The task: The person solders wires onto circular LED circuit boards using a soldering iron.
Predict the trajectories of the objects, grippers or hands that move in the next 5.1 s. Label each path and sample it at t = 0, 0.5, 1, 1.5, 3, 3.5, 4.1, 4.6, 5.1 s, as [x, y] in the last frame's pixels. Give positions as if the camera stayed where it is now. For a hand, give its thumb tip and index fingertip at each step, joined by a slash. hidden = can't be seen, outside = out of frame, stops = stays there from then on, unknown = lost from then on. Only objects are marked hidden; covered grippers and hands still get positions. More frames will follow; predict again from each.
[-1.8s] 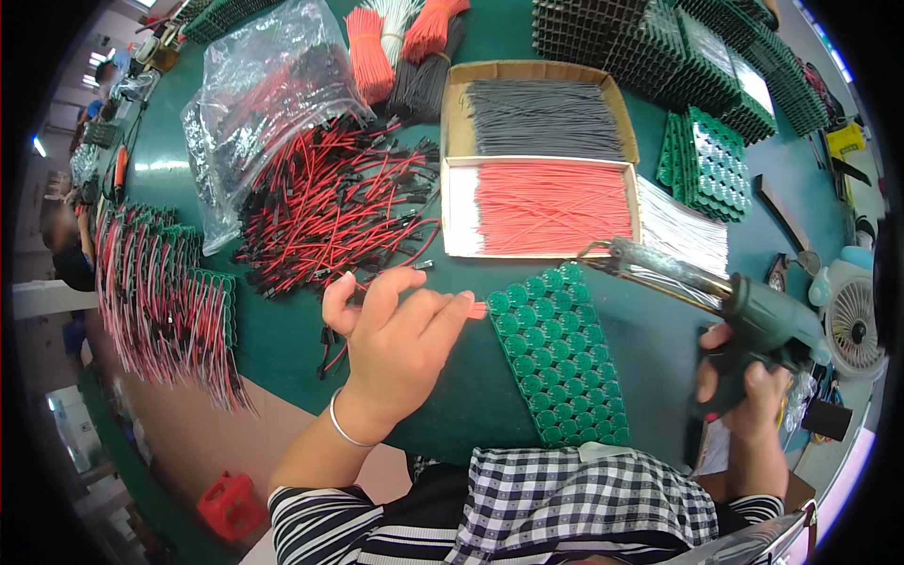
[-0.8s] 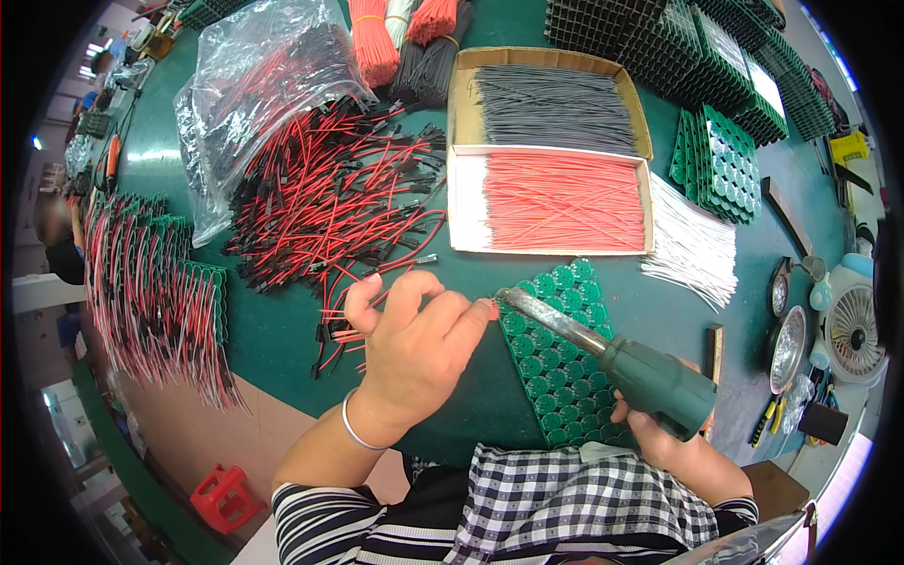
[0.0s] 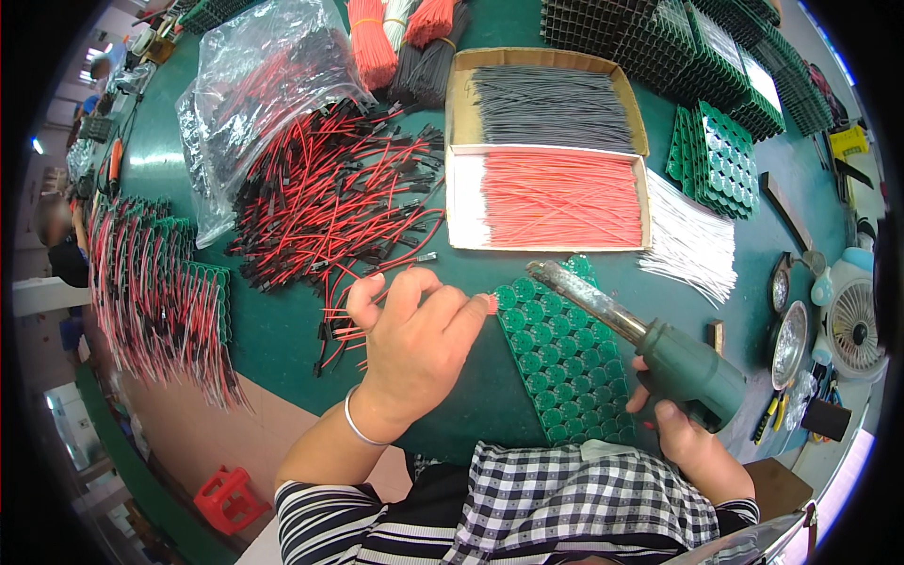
green soldering gun: [672, 357] [654, 384] [641, 379] [671, 379] [663, 397] [662, 411] [647, 408] [667, 417] [651, 423]
bunch of red wires: [412, 316] [419, 334] [419, 334] [421, 335] [431, 354] [439, 375] [440, 376] [439, 377] [449, 387]
left hand: [467, 309]/[481, 305] [475, 328]/[487, 328] [473, 326]/[490, 326] [474, 325]/[490, 325] [491, 345]/[494, 342] [493, 364]/[501, 361] [493, 364]/[504, 361] [493, 365]/[503, 362] [501, 385]/[512, 373]
right hand: [647, 403]/[638, 369] [636, 426]/[628, 396] [618, 430]/[617, 399] [644, 417]/[635, 394] [638, 433]/[630, 410] [641, 445]/[634, 421] [625, 453]/[624, 425] [643, 449]/[637, 424] [631, 466]/[625, 439]

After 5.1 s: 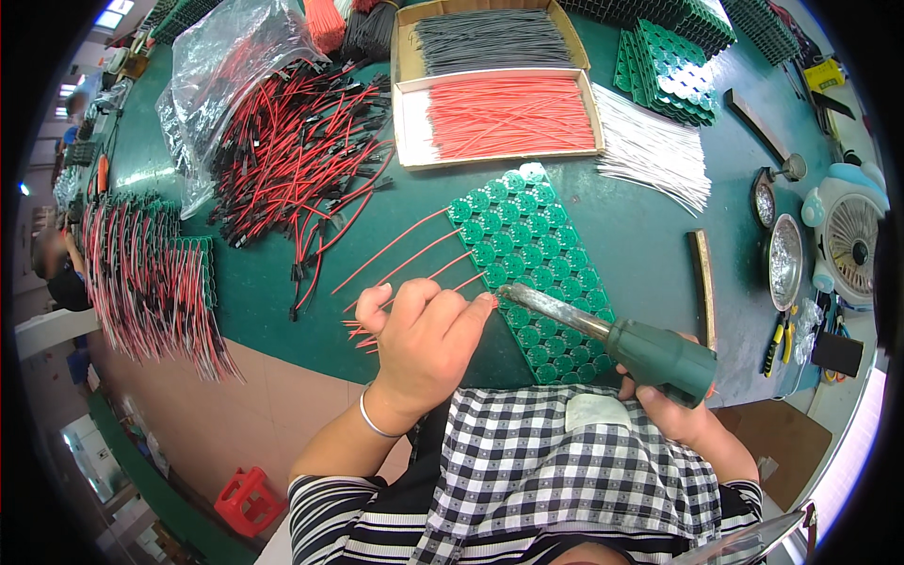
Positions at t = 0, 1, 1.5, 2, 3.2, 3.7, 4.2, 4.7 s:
green soldering gun: [646, 350] [668, 363] [645, 370] [650, 370] [660, 397] [634, 403] [629, 403] [659, 413]
bunch of red wires: [420, 319] [420, 324] [434, 336] [434, 333] [436, 341] stops
left hand: [474, 314]/[484, 299] [475, 312]/[487, 306] [488, 325]/[495, 315] [485, 326]/[496, 314] [488, 328]/[500, 329] [489, 333]/[503, 333] [494, 335]/[503, 329] [486, 330]/[505, 329]
right hand: [630, 401]/[620, 370] [648, 404]/[635, 362] [626, 411]/[624, 372] [623, 415]/[618, 381] [628, 420]/[625, 396] [617, 419]/[611, 422] [614, 417]/[609, 415] [631, 430]/[628, 419]

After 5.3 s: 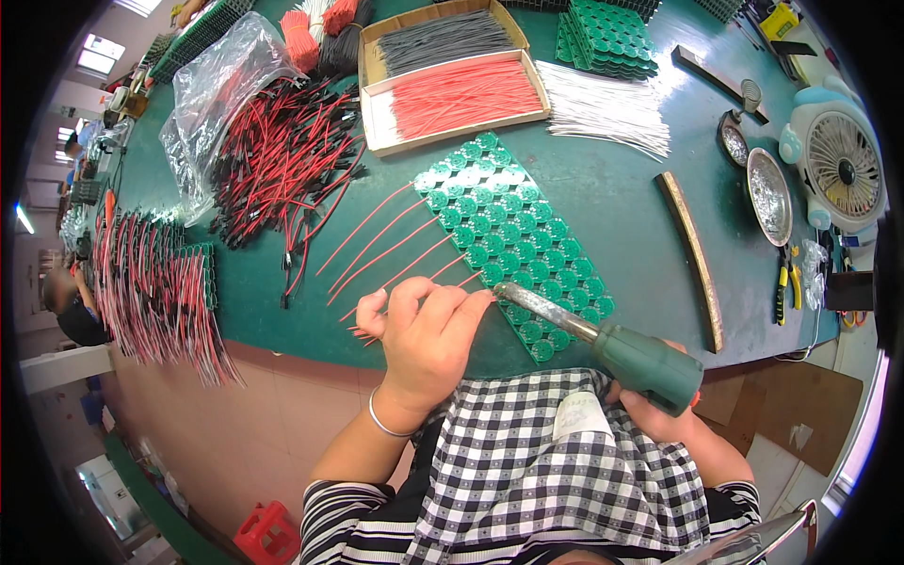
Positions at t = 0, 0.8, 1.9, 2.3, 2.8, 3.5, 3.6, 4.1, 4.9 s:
green soldering gun: [633, 357] [663, 371] [663, 369] [666, 377] [662, 387] [672, 384] [676, 381] [675, 390] [664, 398]
bunch of red wires: [421, 316] [420, 316] [433, 334] [433, 334] [445, 352] [445, 351] [446, 350] [445, 350] [456, 366]
left hand: [472, 307]/[482, 296] [466, 303]/[482, 297] [485, 326]/[493, 317] [485, 322]/[493, 320] [495, 344]/[508, 339] [495, 344]/[505, 335] [493, 343]/[506, 336] [487, 341]/[506, 335] [506, 361]/[517, 357]
right hand: [615, 394]/[613, 369] [640, 400]/[633, 389] [634, 400]/[626, 384] [642, 405]/[635, 394] [642, 416]/[634, 401] [642, 410]/[633, 397] [648, 411]/[639, 399] [657, 413]/[646, 400] [645, 430]/[642, 400]

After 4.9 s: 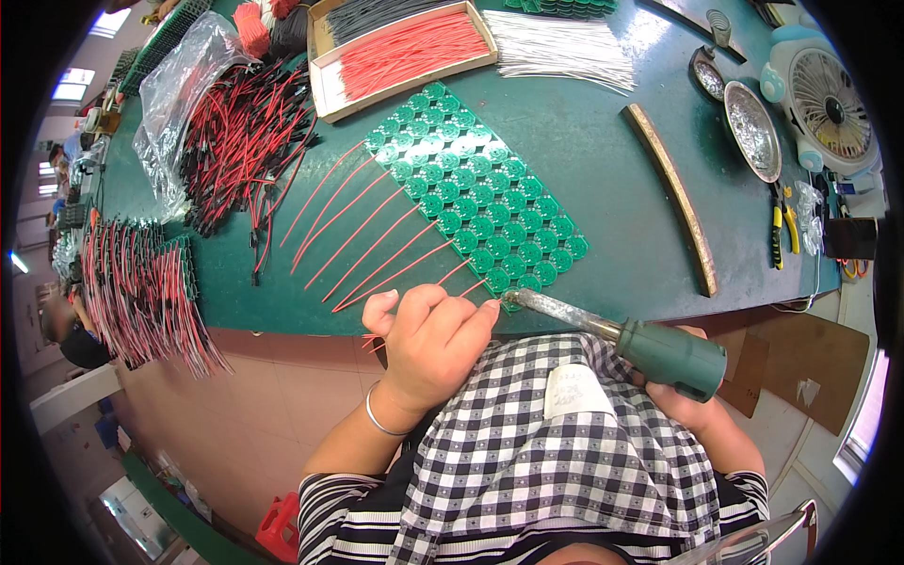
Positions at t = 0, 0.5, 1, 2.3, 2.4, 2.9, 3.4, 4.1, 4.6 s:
green soldering gun: [657, 349] [679, 331] [687, 312] [722, 196] [721, 195] [709, 182] [707, 155] [572, 115] [680, 73]
bunch of red wires: [429, 326] [429, 326] [428, 324] [364, 224] stops
bunch of black wires: hidden hidden hidden hidden hidden outside outside [535, 251] [288, 203]
left hand: [480, 316]/[490, 310] [479, 316]/[491, 307] [480, 313]/[490, 307] outside outside outside outside [569, 297]/[578, 272] [326, 188]/[335, 174]
right hand: [639, 385]/[634, 352] [661, 372]/[649, 327] [669, 359]/[656, 309] [722, 236]/[700, 206] [719, 237]/[699, 206] [711, 218]/[689, 192] [713, 194]/[686, 171] [556, 187]/[590, 114] [720, 142]/[700, 76]

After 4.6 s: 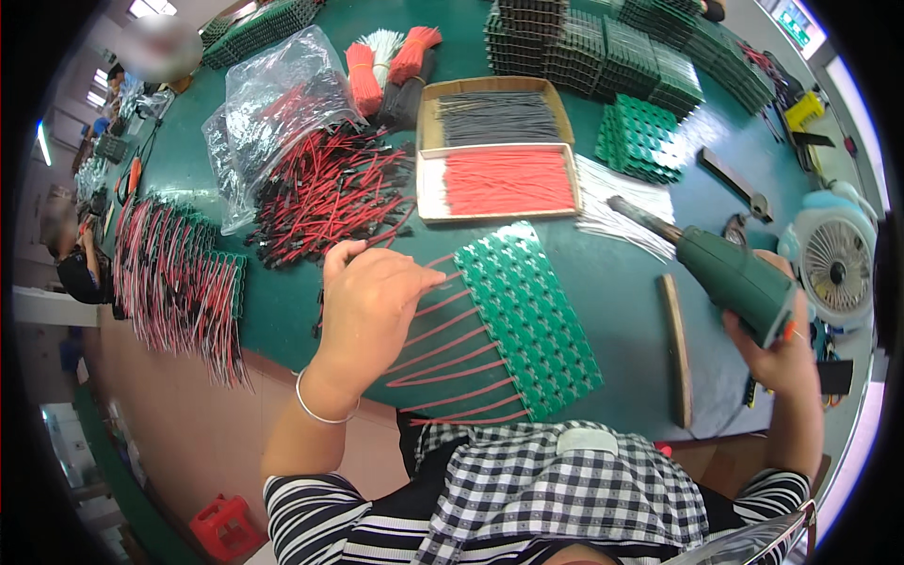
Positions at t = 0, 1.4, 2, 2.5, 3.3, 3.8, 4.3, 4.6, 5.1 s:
green soldering gun: [720, 268] [588, 337] [609, 314] [605, 336] [596, 355] [618, 333] [602, 362] [597, 365] [614, 355]
bunch of black wires: [384, 287] [375, 297] [377, 293] [382, 304] [382, 310] [383, 310] [391, 325] stops
left hand: [421, 285]/[435, 279] [428, 290]/[435, 283] [428, 286]/[437, 279] [432, 299]/[441, 294] [431, 306]/[443, 299] [431, 308]/[443, 301] [440, 322]/[450, 315] stops
right hand: [730, 326]/[734, 276] [572, 385]/[562, 357] [591, 351]/[580, 331] [590, 373]/[577, 347] [582, 404]/[573, 373] [602, 369]/[590, 350] [590, 397]/[584, 365] stops

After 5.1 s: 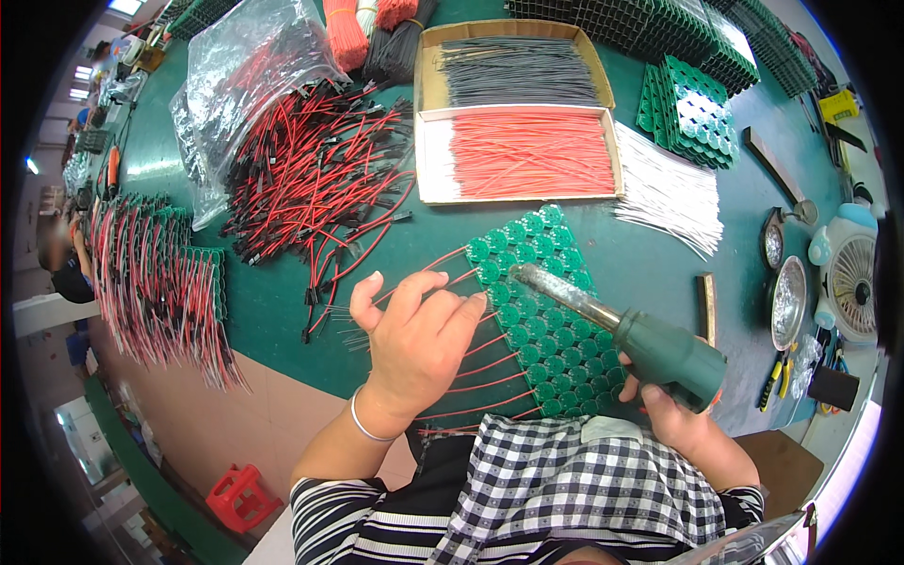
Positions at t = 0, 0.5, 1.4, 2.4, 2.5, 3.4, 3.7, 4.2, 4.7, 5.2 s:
green soldering gun: [654, 346] [648, 367] [651, 360] [632, 377] [634, 378] [642, 385] [639, 386] [653, 380] [654, 388] [634, 383]
bunch of black wires: [411, 316] [421, 335] [423, 334] [431, 351] [431, 351] [440, 360] [439, 360] [440, 358] [441, 363] [442, 353]
left hand: [464, 308]/[477, 305] [474, 327]/[486, 322] [474, 325]/[487, 321] [481, 338]/[494, 334] [480, 339]/[494, 334] [488, 348]/[503, 345] [489, 348]/[503, 345] [489, 346]/[503, 343] [484, 348]/[501, 347] [487, 337]/[502, 336]
right hand: [631, 390]/[623, 361] [637, 404]/[630, 369] [628, 406]/[626, 379] [625, 414]/[618, 385] [627, 414]/[623, 380] [631, 421]/[628, 387] [630, 424]/[626, 390] [632, 421]/[631, 390] [637, 423]/[635, 390] [616, 423]/[620, 389]

